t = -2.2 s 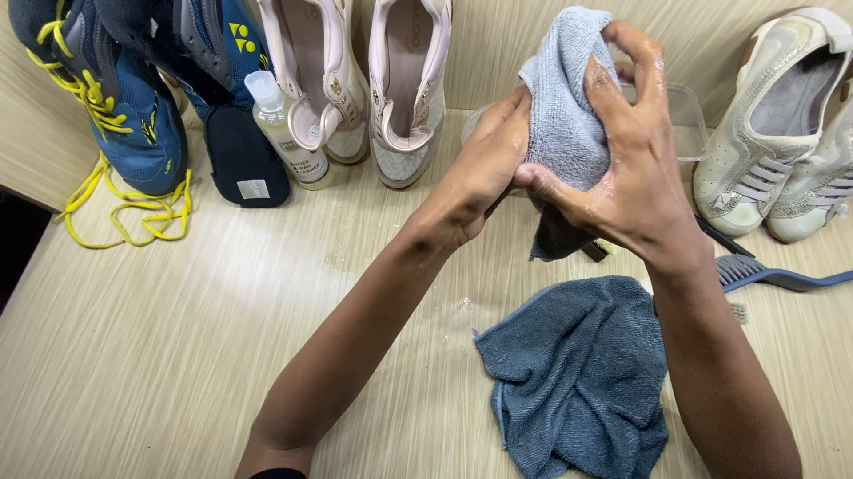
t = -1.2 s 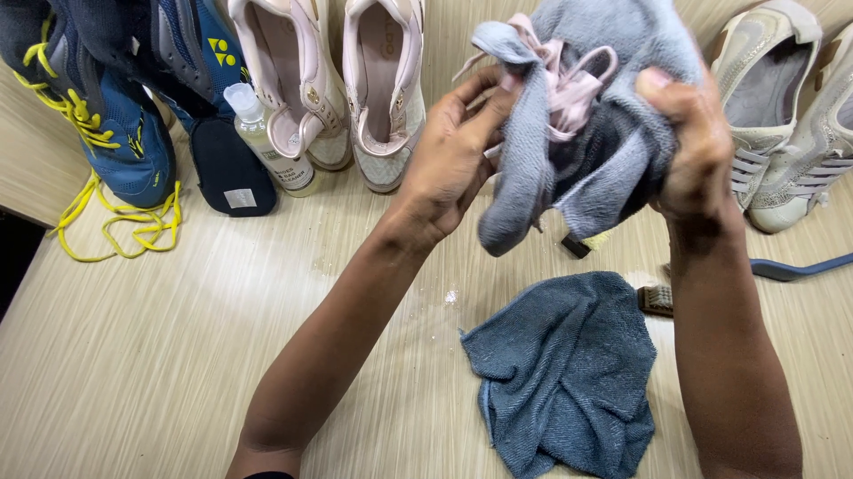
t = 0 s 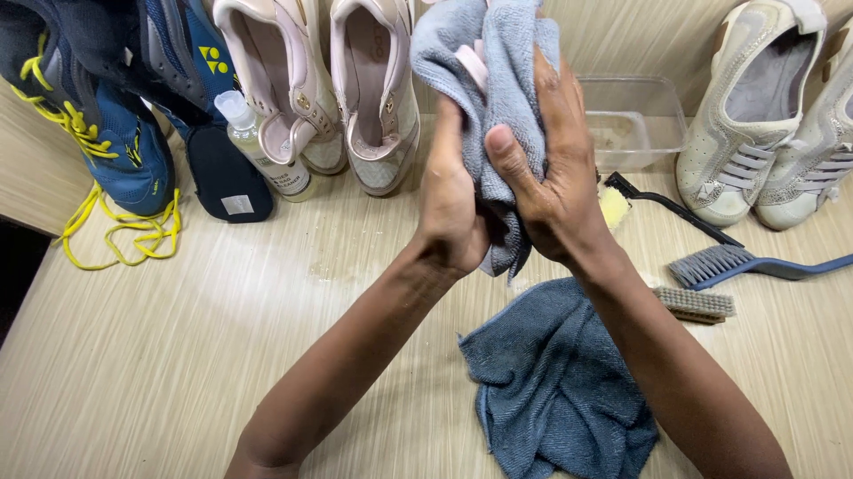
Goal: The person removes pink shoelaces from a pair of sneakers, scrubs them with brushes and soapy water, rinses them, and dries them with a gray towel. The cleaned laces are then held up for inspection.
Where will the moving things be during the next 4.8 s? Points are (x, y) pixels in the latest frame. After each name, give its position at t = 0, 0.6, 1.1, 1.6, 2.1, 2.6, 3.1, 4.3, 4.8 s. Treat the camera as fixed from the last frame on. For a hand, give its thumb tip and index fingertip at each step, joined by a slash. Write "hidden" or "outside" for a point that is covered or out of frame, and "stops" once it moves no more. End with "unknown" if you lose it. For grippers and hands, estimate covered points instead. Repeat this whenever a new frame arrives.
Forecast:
gray towel: (493, 106) (549, 154) (544, 189) (501, 279) (491, 284) (491, 284) (491, 284) (486, 296) (484, 280)
pink shoelaces: (473, 64) (626, 83) (610, 131) (742, 110) (622, 121) (647, 110) (609, 106) (457, 248) (492, 220)
left hand: (450, 86)/(508, 59) (447, 88)/(490, 86) (501, 94)/(527, 90) (500, 180)/(460, 211) (532, 135)/(535, 167) (571, 226)/(584, 224) (493, 134)/(469, 156) (437, 219)/(444, 201) (452, 205)/(450, 149)
right hand: (494, 130)/(523, 37) (673, 56)/(657, 71) (638, 94)/(619, 127) outside/(771, 18) (615, 95)/(613, 134) (679, 41)/(634, 46) (623, 69)/(641, 124) (490, 250)/(468, 221) (474, 207)/(473, 218)

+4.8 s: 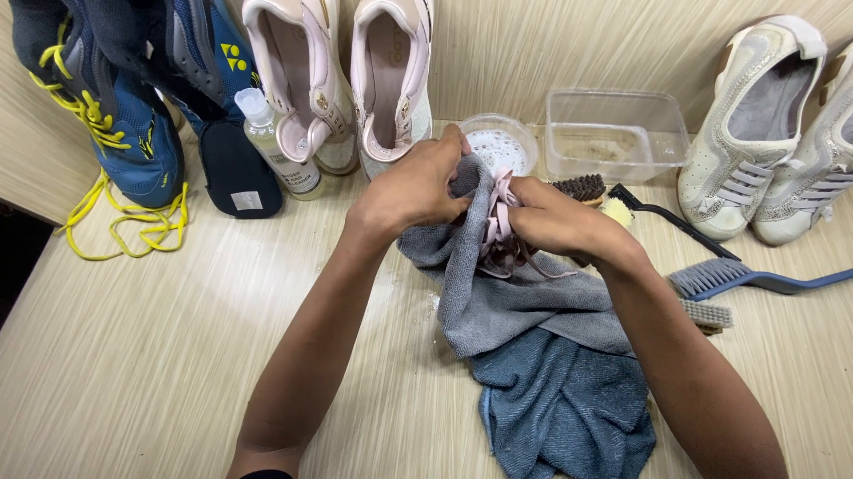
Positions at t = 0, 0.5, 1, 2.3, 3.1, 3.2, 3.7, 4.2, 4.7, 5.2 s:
gray towel: (493, 282) (504, 271) (512, 258) (523, 263) (505, 245) (504, 245) (510, 220) (502, 195) (503, 188) (483, 198)
pink shoelaces: (501, 224) (540, 239) (559, 268) hidden hidden hidden hidden hidden hidden hidden
left hand: (463, 207)/(463, 153) (503, 168)/(505, 149) (478, 212)/(570, 211) (483, 244)/(556, 184) (492, 193)/(499, 169) (492, 199)/(494, 172) (491, 151)/(471, 108) (489, 127)/(477, 154) (498, 112)/(480, 127) (519, 87)/(488, 146)
right hand: (485, 210)/(482, 221) (509, 222)/(514, 236) (516, 249)/(503, 234) (536, 251)/(528, 252) (507, 191)/(495, 197) (509, 189)/(497, 195) (527, 168)/(499, 138) (511, 172)/(510, 166) (570, 131)/(566, 142) (504, 153)/(508, 147)

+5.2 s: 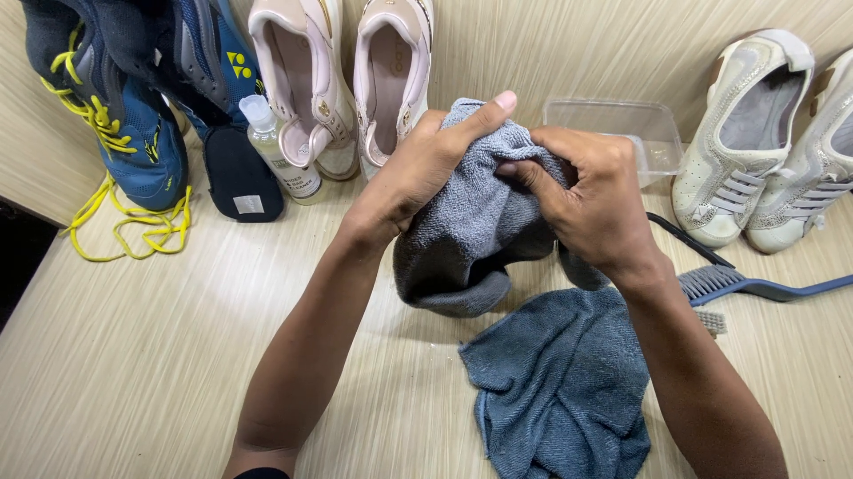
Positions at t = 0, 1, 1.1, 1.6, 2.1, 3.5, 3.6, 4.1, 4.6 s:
gray towel: (480, 206) (532, 219) (528, 219) (534, 224) (523, 252) (481, 301) (476, 298) (467, 312) (467, 312)
pink shoelaces: hidden hidden hidden (557, 99) (592, 175) (610, 149) (611, 135) (620, 126) (546, 152)
left hand: (515, 100)/(485, 156) (506, 220)/(527, 145) (476, 198)/(507, 139) (538, 199)/(510, 167) (517, 225)/(497, 206) (453, 269)/(547, 207) (458, 250)/(533, 192) (529, 223)/(547, 215) (560, 135)/(568, 122)
right hand: (501, 162)/(505, 157) (581, 139)/(589, 183) (631, 121)/(690, 168) (548, 201)/(543, 103) (568, 190)/(553, 198) (638, 146)/(628, 133) (649, 116)/(640, 128) (649, 112)/(643, 114) (524, 184)/(536, 169)

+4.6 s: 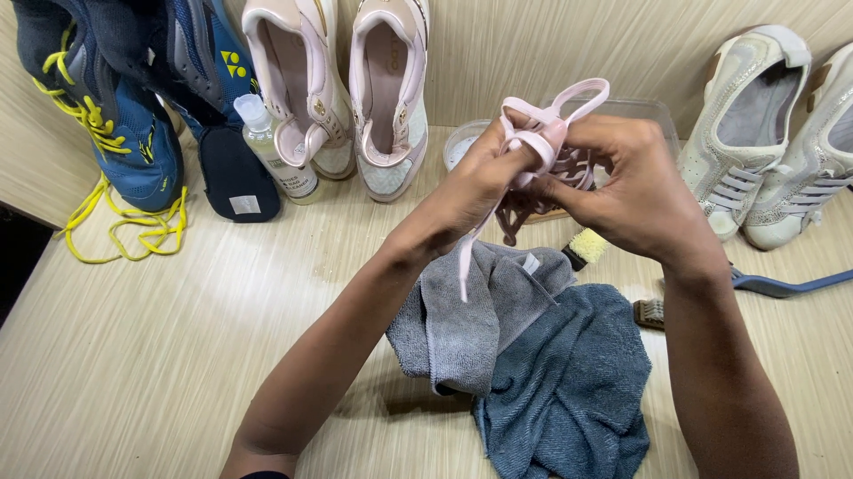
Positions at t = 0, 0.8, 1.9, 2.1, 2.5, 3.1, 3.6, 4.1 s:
pink shoelaces: (544, 149) (538, 132) (543, 138) (579, 136) (562, 143) (534, 162) (443, 98) (408, 21)
left hand: (557, 131)/(566, 119) (526, 112)/(532, 98) (536, 164)/(552, 98) (552, 197)/(588, 117) (524, 125)/(515, 123) (521, 171)/(540, 130) (397, 83)/(403, 102) (269, 14)/outside
right hand: (522, 181)/(533, 166) (508, 204)/(515, 103) (567, 128)/(523, 109) (574, 142)/(558, 125) (567, 108)/(590, 173) (533, 173)/(520, 197) (529, 131)/(523, 117) (425, 14)/outside

